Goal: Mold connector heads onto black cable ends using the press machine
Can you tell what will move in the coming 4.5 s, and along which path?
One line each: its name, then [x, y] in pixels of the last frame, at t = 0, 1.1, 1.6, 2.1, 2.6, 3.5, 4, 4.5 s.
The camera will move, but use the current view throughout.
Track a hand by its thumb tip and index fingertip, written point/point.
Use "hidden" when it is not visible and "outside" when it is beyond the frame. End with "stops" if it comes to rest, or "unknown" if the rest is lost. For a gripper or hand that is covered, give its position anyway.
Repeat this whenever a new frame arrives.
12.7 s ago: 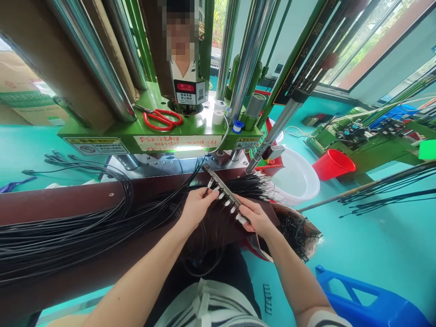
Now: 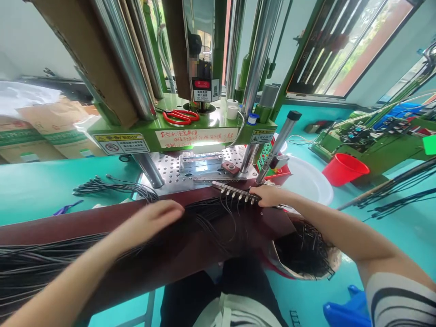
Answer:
bunch of black cables: [230, 220] [222, 176] [220, 177] [219, 182] [219, 182] [218, 181] stops
left hand: [194, 223]/[192, 216] [220, 168]/[222, 166] [215, 164]/[216, 163] [195, 164]/[194, 161] [194, 161]/[192, 160] [195, 161]/[199, 159] [205, 161]/[206, 161] [203, 158]/[204, 158]

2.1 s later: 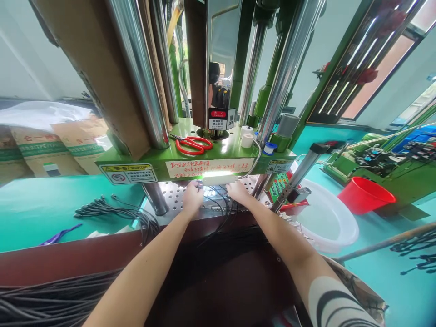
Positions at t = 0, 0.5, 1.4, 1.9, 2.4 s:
left hand: [203, 189]/[202, 185] [201, 187]/[200, 183] [203, 186]/[207, 183] [213, 186]/[214, 186] [211, 183]/[213, 182]
right hand: [228, 185]/[226, 187] [226, 185]/[224, 186] [223, 181]/[219, 180] [216, 186]/[215, 187] [216, 184]/[215, 186]

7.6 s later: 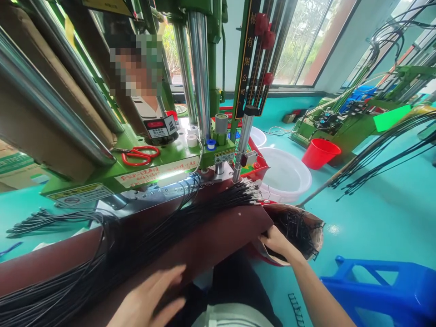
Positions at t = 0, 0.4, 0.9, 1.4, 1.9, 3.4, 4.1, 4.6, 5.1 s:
metal connector holder bar: hidden hidden hidden hidden hidden [226, 197] [224, 196] [217, 200] [218, 202]
bunch of black cables: hidden hidden [216, 198] [222, 247] [220, 248] [217, 268] [213, 270] stops
left hand: [187, 281]/[193, 256] [215, 210]/[213, 201] [214, 201]/[214, 202] [216, 269]/[212, 277] [232, 237]/[236, 247] [234, 220]/[226, 224] [223, 213]/[220, 219] [227, 219]/[221, 224] [222, 214]/[215, 221]
right hand: [262, 234]/[255, 224] [271, 242]/[262, 224] [262, 245]/[251, 233] [233, 208]/[219, 214] [223, 205]/[206, 199] [237, 208]/[229, 205] [235, 212]/[230, 205] [230, 216]/[225, 209] [232, 216]/[226, 206]

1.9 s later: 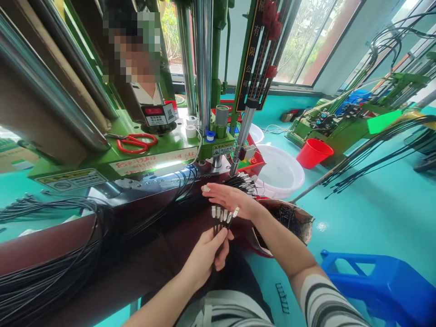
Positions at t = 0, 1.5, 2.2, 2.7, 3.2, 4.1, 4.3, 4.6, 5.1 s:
metal connector holder bar: hidden [223, 190] [221, 189] [214, 193] [215, 194] [214, 196] [210, 198] [207, 200] [207, 201]
bunch of black cables: [217, 238] [213, 257] [209, 259] [208, 257] [208, 257] [208, 263] [208, 262] [205, 264] [205, 264]
left hand: [229, 228]/[231, 237] [231, 211]/[222, 216] [220, 205]/[216, 211] [224, 211]/[218, 216] [218, 206]/[212, 213] [202, 203]/[200, 210] [209, 206]/[206, 210] [206, 206]/[203, 212] unknown
right hand: [221, 196]/[204, 190] [233, 201]/[225, 198] [232, 204]/[226, 198] [227, 209]/[221, 201] [228, 208]/[222, 199] [227, 209]/[221, 201] [226, 211]/[220, 203] stops

